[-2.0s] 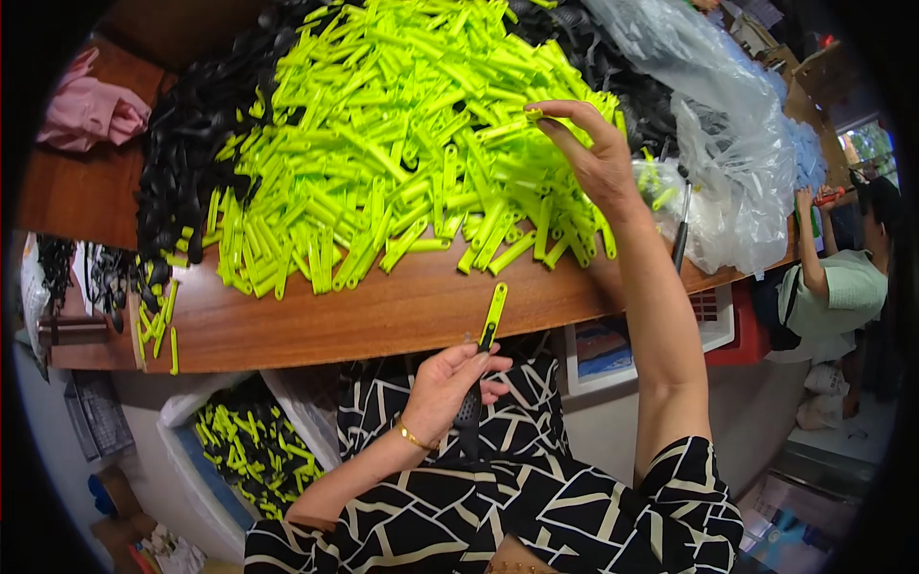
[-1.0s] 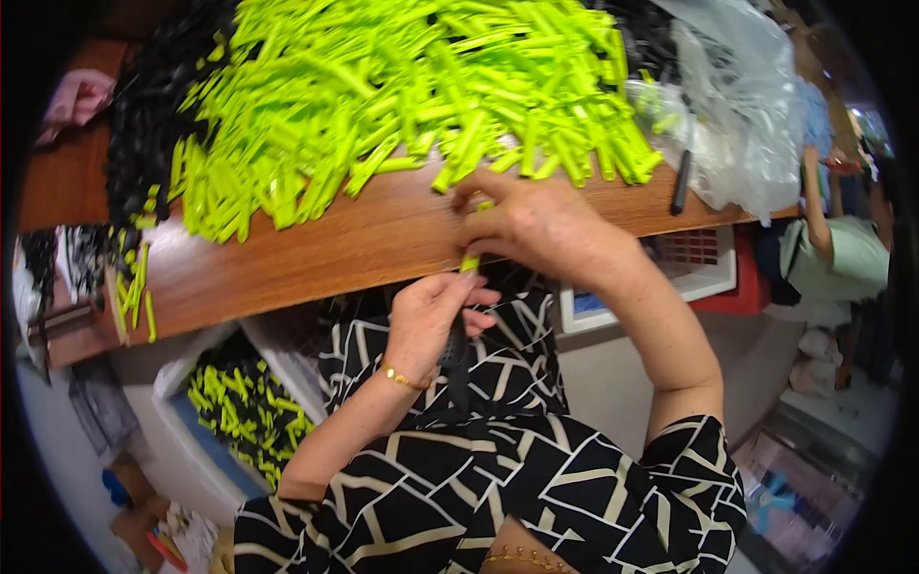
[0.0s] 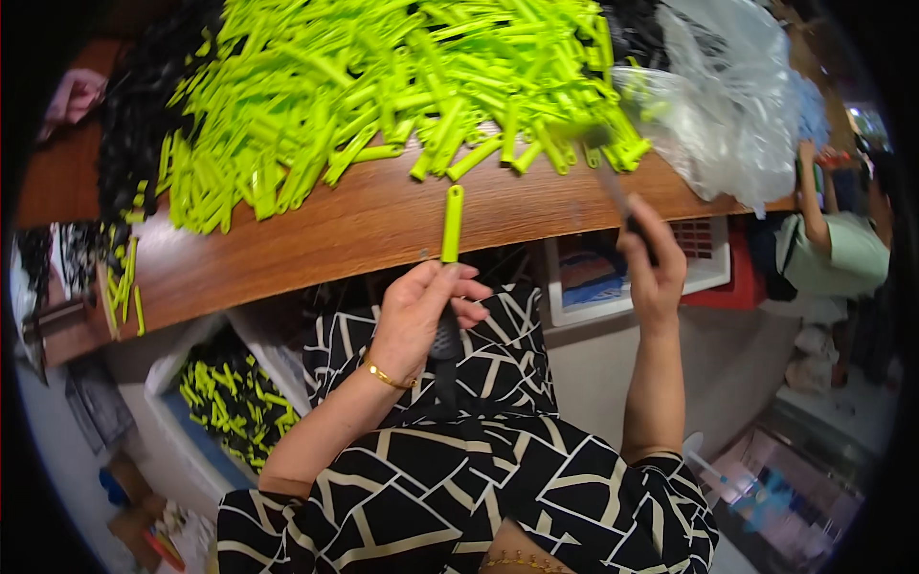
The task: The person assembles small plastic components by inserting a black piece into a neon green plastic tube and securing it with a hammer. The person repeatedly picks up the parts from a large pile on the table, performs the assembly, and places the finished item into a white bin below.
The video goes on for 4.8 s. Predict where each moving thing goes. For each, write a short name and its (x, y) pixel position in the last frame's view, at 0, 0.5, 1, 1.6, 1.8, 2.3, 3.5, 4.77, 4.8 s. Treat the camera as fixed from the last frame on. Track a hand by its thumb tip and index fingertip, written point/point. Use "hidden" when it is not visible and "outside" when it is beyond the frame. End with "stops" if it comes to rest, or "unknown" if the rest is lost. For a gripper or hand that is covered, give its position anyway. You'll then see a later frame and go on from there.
small hammer with black grip: (615, 189) (548, 265) (542, 245) (656, 126) (675, 122) (666, 124) stops
black slotted spoon with green handle: (448, 276) (452, 274) (447, 275) (408, 287) (309, 340) hidden hidden hidden hidden
black slotted spoon: hidden hidden hidden hidden hidden hidden (235, 94) (308, 204) (309, 210)
neon green handle cover: (452, 224) (458, 221) (448, 224) (415, 241) (312, 308) hidden hidden hidden hidden
neon green handle half: hidden hidden hidden hidden hidden (510, 150) (441, 191) (415, 175) (412, 180)
left hand: (451, 265)/(470, 272) (461, 268)/(477, 272) (452, 270)/(456, 267) (412, 279)/(434, 280) (314, 328)/(323, 328) (188, 411)/(180, 426) (259, 79)/(254, 60) (340, 213)/(363, 177) (342, 222)/(363, 186)
right hand: (624, 235)/(631, 203) (579, 292)/(576, 264) (575, 281)/(572, 250) (664, 169)/(663, 142) (670, 138)/(677, 117) (536, 140)/(514, 136) (459, 193)/(445, 173) (422, 181)/(411, 165) (420, 187)/(411, 171)

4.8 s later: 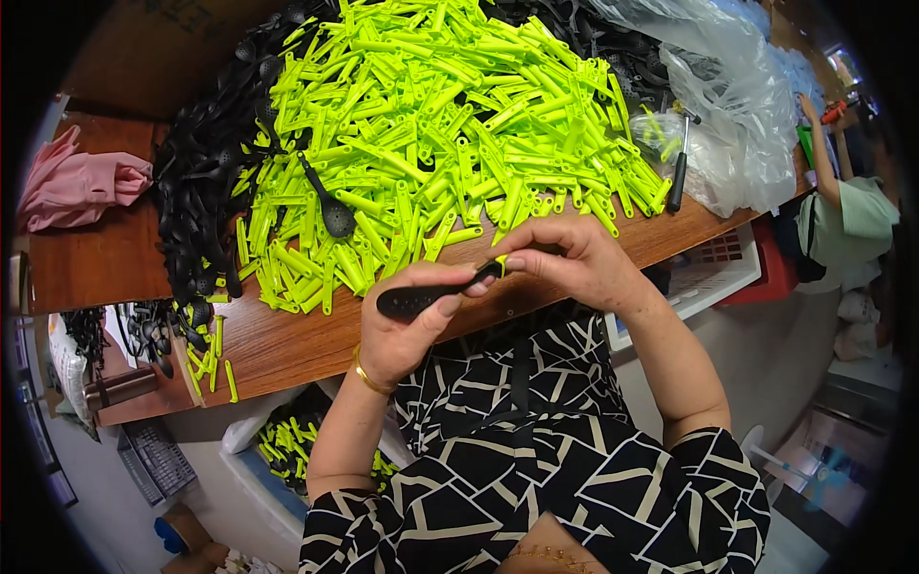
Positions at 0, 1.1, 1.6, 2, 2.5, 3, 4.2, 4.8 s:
black slotted spoon: (428, 296) (442, 304) (454, 293) (443, 293) (449, 297) (460, 284) (457, 329) (456, 304)
neon green handle half: (503, 263) (443, 241) (458, 225) (445, 224) (452, 230) (456, 211) hidden hidden
neon green handle cover: hidden hidden hidden hidden hidden (490, 177) (490, 289) (497, 283)
left hand: (457, 302)/(469, 273) (444, 278)/(450, 262) (454, 265)/(460, 247) (443, 266)/(447, 249) (449, 268)/(455, 253) (460, 256)/(463, 231) (481, 319)/(479, 308) (466, 313)/(477, 285)
right hand: (510, 268)/(500, 255) (513, 165)/(503, 144) (497, 171)/(494, 158) (504, 178)/(496, 152) (528, 100)/(522, 88) (486, 184)/(479, 172) (490, 307)/(480, 278) (691, 174)/(697, 157)

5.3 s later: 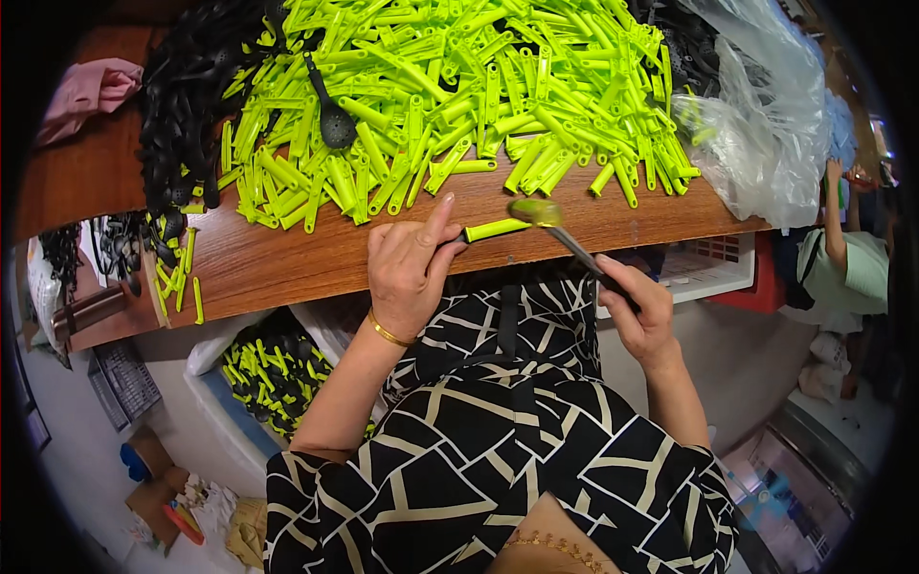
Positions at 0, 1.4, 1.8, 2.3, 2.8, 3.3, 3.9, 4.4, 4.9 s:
small hammer with black grip: (577, 251) (687, 126) stops
black slotted spoon: hidden hidden hidden (215, 146) (273, 169) (404, 227) (433, 219) (436, 301) (447, 264)
neon green handle half: hidden hidden (519, 95) (525, 155) (488, 169) (452, 197) (460, 200) (475, 229) (465, 192)
left hand: (458, 246)/(450, 196) (285, 383)/(271, 377) (165, 293)/(146, 285) (224, 150)/(216, 144) (323, 174)/(329, 138) (413, 230)/(432, 192) (413, 238)/(437, 200) (458, 270)/(471, 253) (458, 241)/(463, 223)
right hand: (600, 295)/(598, 260) (484, 178)/(457, 159) (507, 105)/(507, 91) (529, 167)/(530, 149) (501, 178)/(496, 162) (481, 199)/(464, 180) (481, 205)/(466, 186) (494, 243)/(472, 230) (569, 112)/(576, 104)

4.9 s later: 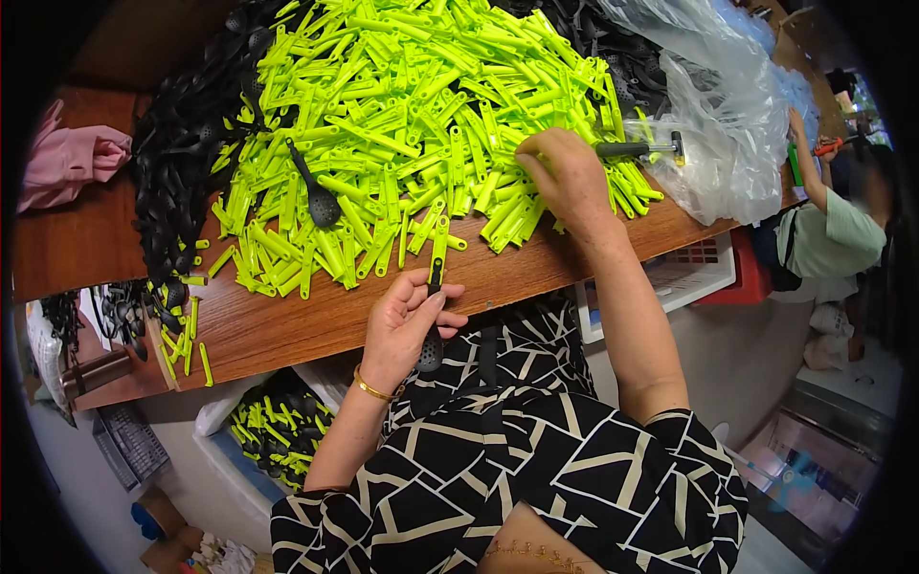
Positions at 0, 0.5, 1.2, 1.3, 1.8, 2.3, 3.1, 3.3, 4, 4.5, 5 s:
small hammer with black grip: (639, 148) (639, 148) (639, 148) (639, 148) (639, 148) (639, 148) (586, 233) (489, 329) (491, 307) (458, 325) (665, 173)
black slotted spoon: (432, 316) (427, 303) (433, 290) (436, 287) (430, 309) (404, 380) (433, 377) (436, 373) (424, 373) (427, 359) hidden
neon green handle cover: hidden (497, 178) (458, 247) (452, 256) (461, 270) (420, 316) (419, 301) (419, 298) (420, 301) (410, 294) (366, 353)
left hand: (439, 294)/(442, 276) (431, 282)/(436, 261) (440, 281)/(442, 252) (444, 284)/(444, 254) (450, 296)/(453, 284) (415, 345)/(422, 341) (429, 335)/(448, 346) (434, 336)/(451, 342) (416, 338)/(436, 335) (427, 337)/(434, 337) (376, 368)/(385, 364)
right hand: (524, 159)/(530, 150) (513, 173)/(505, 158) (482, 246)/(470, 234) (479, 250)/(467, 239) (466, 279)/(441, 235) (558, 212)/(556, 194) (593, 292)/(594, 251) (534, 343)/(518, 323) (531, 323)/(514, 300) (515, 332)/(493, 314) (664, 195)/(667, 171)

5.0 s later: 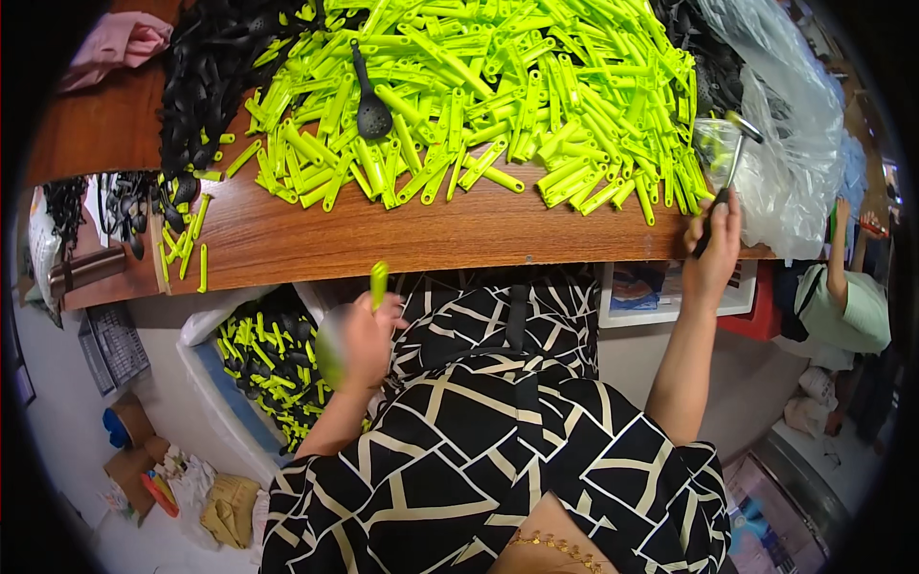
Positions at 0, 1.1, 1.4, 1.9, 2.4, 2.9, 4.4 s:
small hammer with black grip: (728, 184) (714, 143) stops
black slotted spoon: (368, 96) (368, 96) (368, 96) (352, 48) (491, 169) (492, 191) (465, 266)
neon green handle half: hidden hidden hidden (601, 131) (544, 161) (533, 177) (498, 217)
left hand: (386, 302)/(396, 300) (272, 55)/(273, 30) (290, 33)/(300, 17) (377, 38)/(370, 38) (498, 177)/(501, 161) (502, 192)/(508, 176) (476, 258)/(488, 249)
right hand: (720, 204)/(727, 183) (568, 178)/(558, 167) (563, 166)/(554, 158) (598, 139)/(602, 135) (570, 166)/(569, 150) (562, 179)/(560, 157) (605, 214)/(599, 203)

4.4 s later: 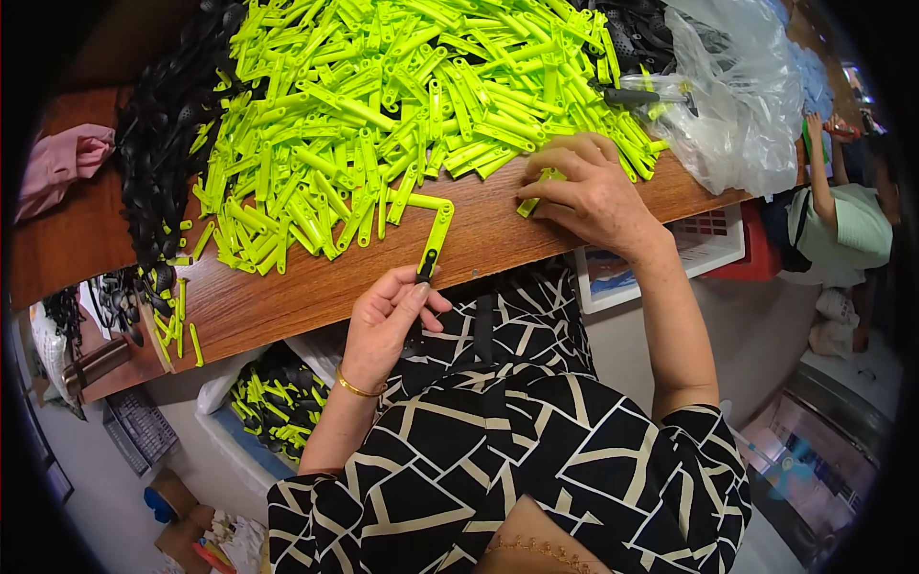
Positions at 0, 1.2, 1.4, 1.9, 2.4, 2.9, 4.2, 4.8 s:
small hammer with black grip: (649, 98) (649, 98) (649, 98) (649, 98) (648, 92) (549, 253) (533, 286) (687, 129)
black slotted spoon: (418, 294) (435, 290) (441, 313) (446, 335) (451, 332) (467, 331) (462, 314) (343, 371)
neon green handle cover: (534, 197) (457, 265) (468, 272) (453, 261) (454, 256) (461, 253) (459, 248) (358, 331)
left hand: (424, 286)/(437, 273) (452, 288)/(454, 265) (456, 310)/(463, 291) (451, 298)/(467, 296) (456, 296)/(470, 295) (466, 296)/(481, 291) (463, 296)/(464, 292) (348, 357)/(344, 355)
right hand: (545, 206)/(535, 197) (482, 264)/(464, 245) (484, 291)/(469, 270) (470, 280)/(451, 263) (637, 80)/(631, 85) (589, 288)/(587, 247) (570, 303)/(563, 276) (688, 147)/(692, 128)

